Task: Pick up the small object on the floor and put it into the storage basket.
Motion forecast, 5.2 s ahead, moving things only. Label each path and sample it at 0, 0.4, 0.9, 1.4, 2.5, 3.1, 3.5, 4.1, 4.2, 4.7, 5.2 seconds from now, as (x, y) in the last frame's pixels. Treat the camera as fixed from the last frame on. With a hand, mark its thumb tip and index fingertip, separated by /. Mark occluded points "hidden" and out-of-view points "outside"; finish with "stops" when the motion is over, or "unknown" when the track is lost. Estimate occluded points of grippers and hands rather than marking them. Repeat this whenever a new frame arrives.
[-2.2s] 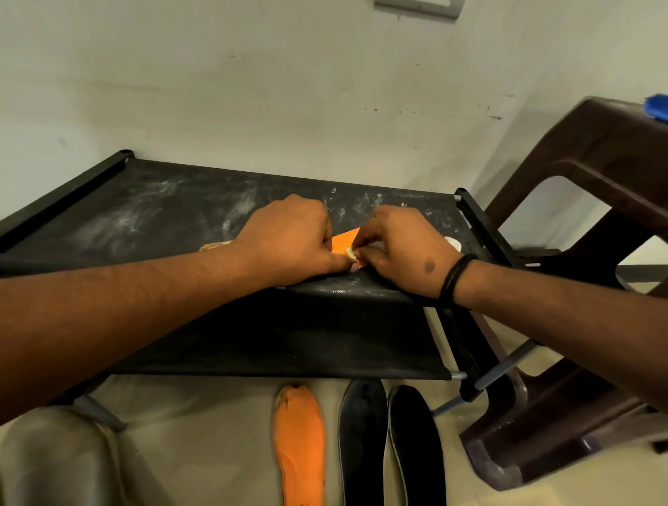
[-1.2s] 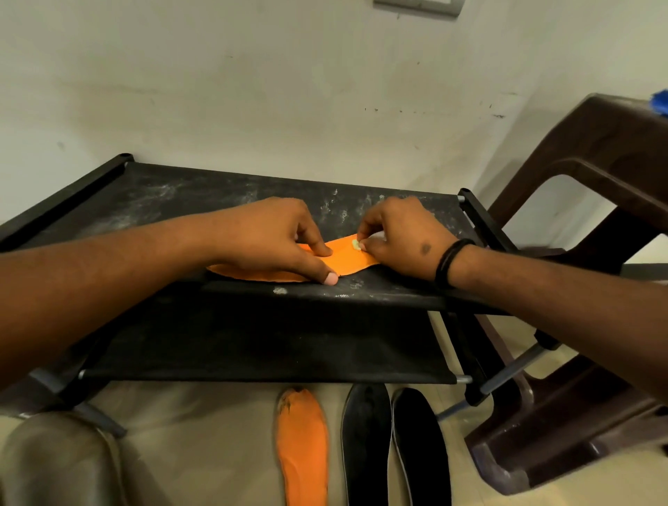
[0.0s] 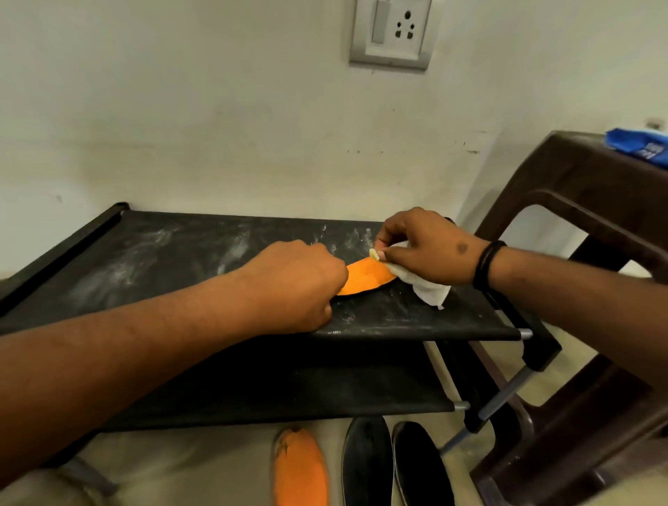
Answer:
orange insole: (351, 281) (379, 273) (334, 295) (329, 288) (325, 283) (332, 281) (320, 288) (336, 281) stops
white wet wipe: (420, 282) (459, 260) (446, 302) (394, 290) (348, 284) (409, 311) (337, 283) (396, 313) (399, 315) (422, 303) (401, 301)
left hand: (323, 296)/(325, 293) (332, 244)/(359, 245) (332, 277)/(324, 268) (323, 278)/(314, 283) (311, 277)/(324, 276) (311, 276)/(322, 270) (306, 276)/(320, 279) (310, 275)/(321, 269) (309, 273)/(322, 268) (322, 281)/(335, 273) (323, 283)/(337, 275)
right hand: (376, 249)/(378, 256) (438, 194)/(440, 202) (399, 267)/(399, 272) (372, 291)/(374, 295) (333, 284)/(326, 289) (359, 284)/(360, 290) (325, 287)/(321, 292) (360, 288)/(360, 291) (362, 289)/(364, 294) (373, 273)/(375, 275) (358, 263)/(358, 267)

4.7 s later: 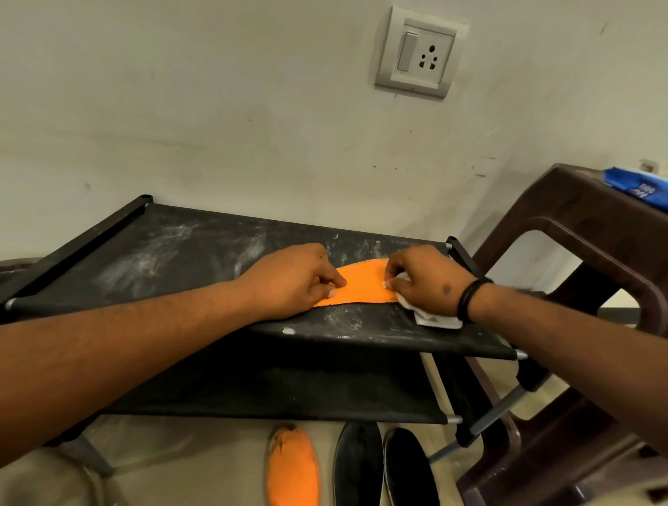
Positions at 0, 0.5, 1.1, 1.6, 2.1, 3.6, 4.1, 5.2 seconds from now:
white wet wipe: (426, 313) (406, 310) (368, 266) (417, 307) (372, 284) (439, 317) (437, 319) (437, 288)
left hand: (335, 285)/(347, 278) (336, 287)/(348, 281) (337, 288)/(348, 283) (336, 289)/(345, 282) (336, 290)/(327, 289) (355, 286)/(363, 276) (357, 289)/(362, 277) (358, 290)/(335, 287)
right hand: (382, 281)/(383, 284) (368, 271)/(367, 275) (360, 264)/(356, 269) (385, 258)/(381, 264) (356, 288)/(353, 289) (396, 278)/(395, 282) (403, 272)/(404, 279) (365, 271)/(361, 277)

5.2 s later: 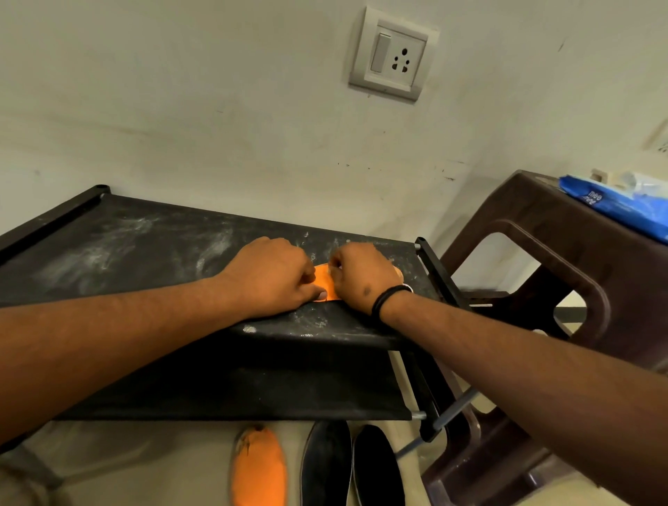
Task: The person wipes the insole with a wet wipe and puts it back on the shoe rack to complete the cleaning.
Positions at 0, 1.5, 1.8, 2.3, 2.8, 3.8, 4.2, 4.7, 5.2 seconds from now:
white wet wipe: (405, 287) (408, 328) (409, 312) (412, 319) (393, 314) (411, 322) (415, 327) (415, 328) (415, 313)
left hand: (327, 288)/(305, 285) (324, 290)/(323, 276) stops
right hand: (335, 269)/(332, 275) (356, 291)/(357, 297) (374, 283)/(375, 289) (374, 276)/(375, 283) (349, 264)/(348, 270) (370, 290)/(368, 288) (376, 289)/(372, 291) (373, 288)/(369, 291) (390, 272)/(378, 269)

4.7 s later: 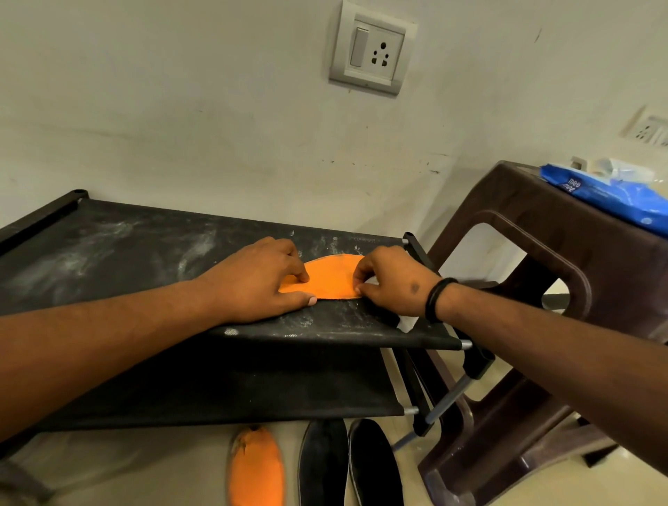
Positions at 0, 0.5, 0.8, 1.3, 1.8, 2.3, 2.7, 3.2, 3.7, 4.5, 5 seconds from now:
white wet wipe: (404, 320) (404, 306) (387, 311) (398, 301) (406, 298) (410, 313) (407, 312) hidden hidden (392, 303) (399, 307)
right hand: (361, 283)/(357, 286) (377, 266)/(366, 264) (338, 268)/(330, 267) (361, 254)/(349, 258) (384, 267)/(378, 269) (376, 266)/(370, 273) (376, 268)/(368, 269) (366, 285)/(359, 284) (359, 289)/(353, 288) (344, 260)/(342, 262) (347, 277)/(347, 276)

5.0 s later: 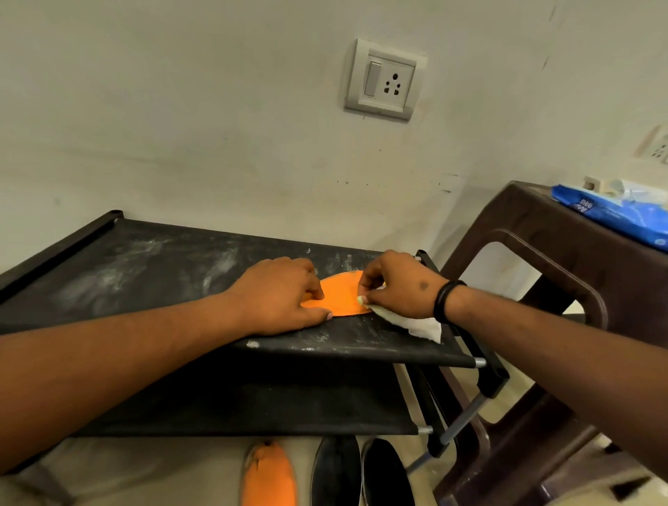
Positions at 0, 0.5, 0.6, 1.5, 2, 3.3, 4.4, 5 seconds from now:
orange insole: (335, 296) (303, 318) (303, 318) (303, 318) (303, 318) (303, 318) (342, 279) (285, 310)
white wet wipe: (412, 323) (358, 290) (350, 296) (381, 385) (371, 355) (349, 332) (283, 304) hidden
left hand: (331, 312)/(325, 295) (358, 255)/(324, 268) (357, 254)/(318, 277) (373, 290)/(369, 300) (350, 274)/(373, 275) (340, 251)/(318, 260) (262, 315)/(253, 303) (255, 318)/(250, 312)
right hand: (361, 294)/(360, 293) (349, 197)/(347, 204) (344, 192)/(343, 197) (385, 292)/(375, 300) (423, 278)/(401, 265) (363, 208)/(354, 233) (290, 307)/(292, 317) (303, 297)/(285, 302)

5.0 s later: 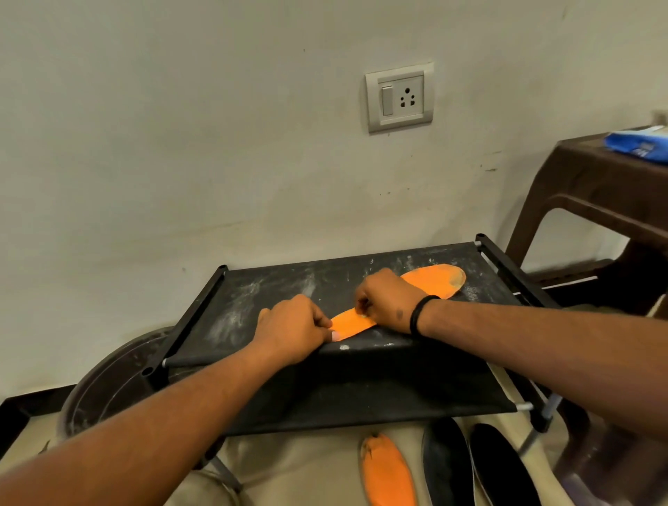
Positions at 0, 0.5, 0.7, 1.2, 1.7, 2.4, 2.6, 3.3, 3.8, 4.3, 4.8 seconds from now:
orange insole: (360, 318) (402, 289) (383, 306) (384, 305) (393, 300) (394, 299) (395, 300) (384, 291) (367, 413) outside outside
white wet wipe: hidden hidden hidden (444, 319) (461, 310) (473, 290) (473, 309) (432, 292) (406, 496) outside outside
left hand: (338, 329)/(333, 324) (337, 329)/(330, 327) (339, 329)/(332, 333) (349, 324)/(321, 336) (379, 319)/(345, 304) (376, 319)/(366, 300) (376, 320)/(366, 299) (361, 274)/(354, 280) (334, 479)/(331, 467) outside outside
right hand: (373, 304)/(360, 311) (363, 307)/(361, 314) (415, 279)/(415, 288) (416, 296)/(407, 301) (440, 282)/(431, 287) (446, 264)/(437, 266) (439, 287)/(431, 291) (418, 257)/(410, 254) (378, 448)/(376, 442) outside outside

